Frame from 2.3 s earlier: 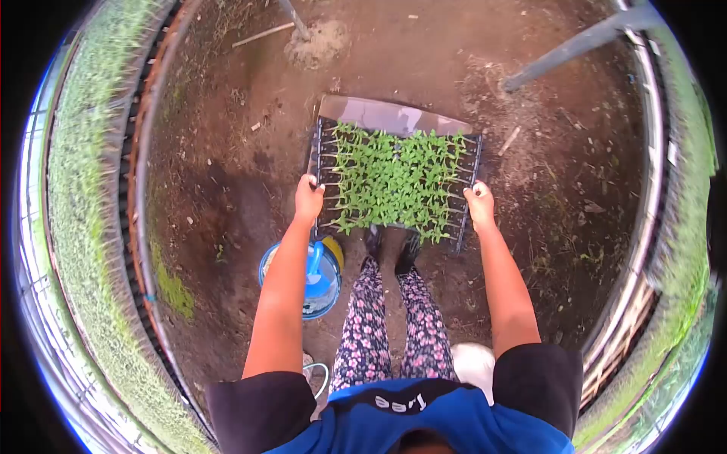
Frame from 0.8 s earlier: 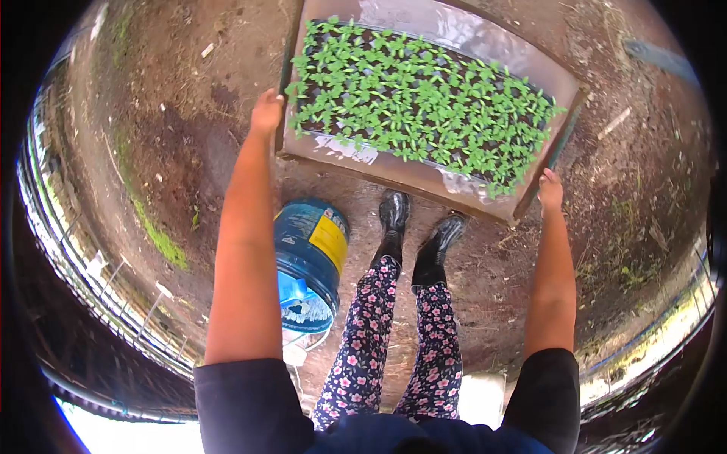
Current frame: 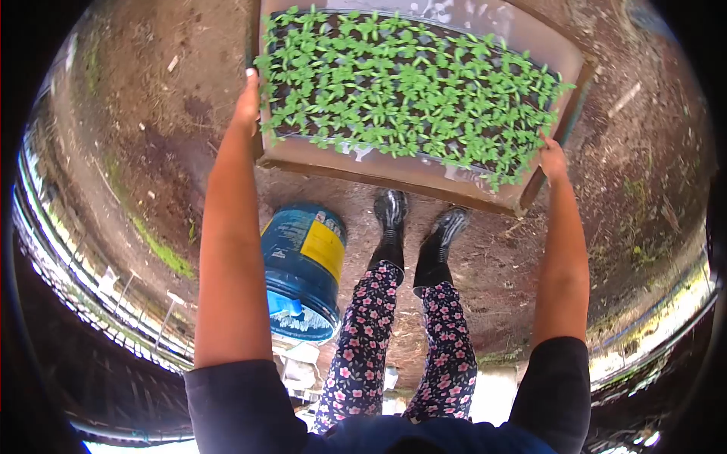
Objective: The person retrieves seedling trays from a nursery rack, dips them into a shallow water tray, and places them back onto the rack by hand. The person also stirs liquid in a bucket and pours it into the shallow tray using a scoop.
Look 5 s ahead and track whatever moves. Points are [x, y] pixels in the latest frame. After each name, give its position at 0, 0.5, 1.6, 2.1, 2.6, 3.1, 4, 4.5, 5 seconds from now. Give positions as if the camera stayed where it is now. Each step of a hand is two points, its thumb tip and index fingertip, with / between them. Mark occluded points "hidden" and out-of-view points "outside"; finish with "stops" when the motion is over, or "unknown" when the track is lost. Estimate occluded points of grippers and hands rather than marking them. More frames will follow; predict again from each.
black seedling tray: [409, 91] [403, 90] hidden outside outside outside [287, 449] [251, 425] [250, 415]

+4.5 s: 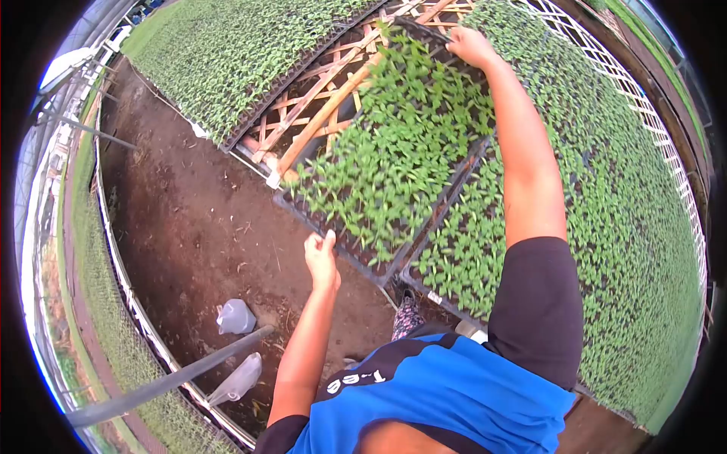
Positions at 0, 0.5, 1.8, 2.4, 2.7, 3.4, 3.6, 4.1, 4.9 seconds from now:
black seedling tray: [392, 153] [393, 152] [371, 147] stops
left hand: [331, 233]/[324, 242] [330, 244]/[327, 250] [240, 352]/[242, 355] [208, 303]/[211, 309] [183, 278]/[186, 281] [177, 240]/[179, 246] [167, 220]/[168, 225] [165, 226]/[165, 231] [166, 210]/[167, 214]
right hand: [448, 46]/[458, 44] [472, 77]/[470, 70] [187, 226]/[190, 221] [182, 175]/[187, 172] [210, 140]/[209, 142] [219, 129]/[215, 134] [220, 127]/[222, 132] [212, 130]/[217, 135] [212, 130]/[220, 134]

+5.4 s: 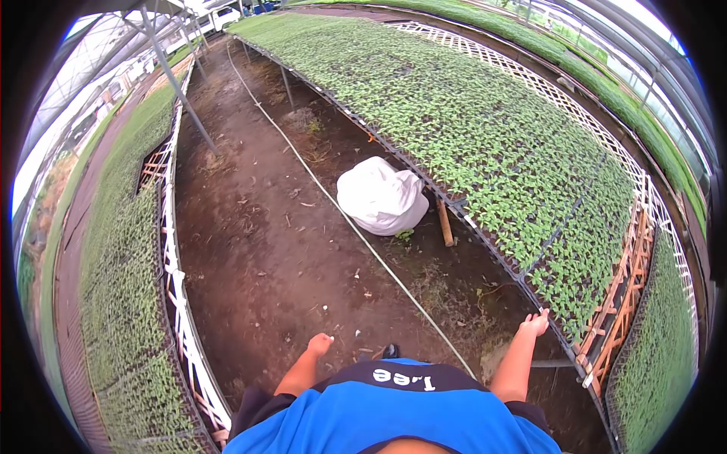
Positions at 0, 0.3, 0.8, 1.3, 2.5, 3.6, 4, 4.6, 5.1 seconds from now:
left hand: [333, 339]/[329, 342] [333, 339]/[329, 342] [333, 338]/[329, 344] [336, 339]/[330, 344] [331, 329]/[327, 330] [408, 150]/[401, 141] [416, 132]/[410, 119] [339, 219]/[333, 213] [318, 379]/[318, 376]
right hand: [548, 308]/[545, 314] [548, 308]/[545, 313] [548, 307]/[545, 312] [548, 307]/[546, 312] [552, 311]/[546, 311] [563, 311]/[559, 314] [561, 312]/[557, 315] [551, 312]/[545, 314] [550, 312]/[545, 311]

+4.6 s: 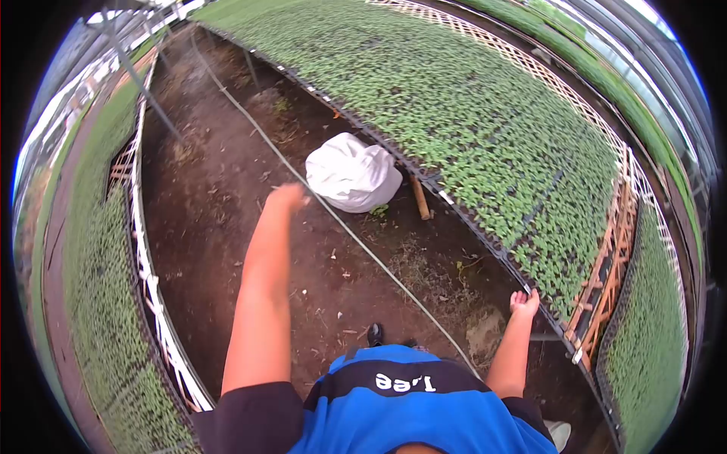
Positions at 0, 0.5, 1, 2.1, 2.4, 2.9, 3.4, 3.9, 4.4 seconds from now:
black seedling tray: [562, 255] [562, 255] [567, 251] [618, 193] [613, 212] [609, 250] [598, 255] [605, 248] [623, 213]
left hand: [305, 204]/[298, 198] [303, 371]/[303, 368] [326, 307]/[324, 309] [417, 159]/[416, 152] [431, 137]/[431, 132] [456, 133]/[456, 129] [479, 167]/[479, 148] [407, 170]/[402, 157] [387, 173]/[380, 161]
right hand: [536, 289]/[530, 291] [536, 289]/[530, 288] [535, 288]/[532, 293] [629, 276]/[629, 281] [638, 307]/[637, 306] [639, 348]/[634, 343] [650, 342]/[645, 337] [686, 290]/[684, 287] [704, 215]/[700, 214]

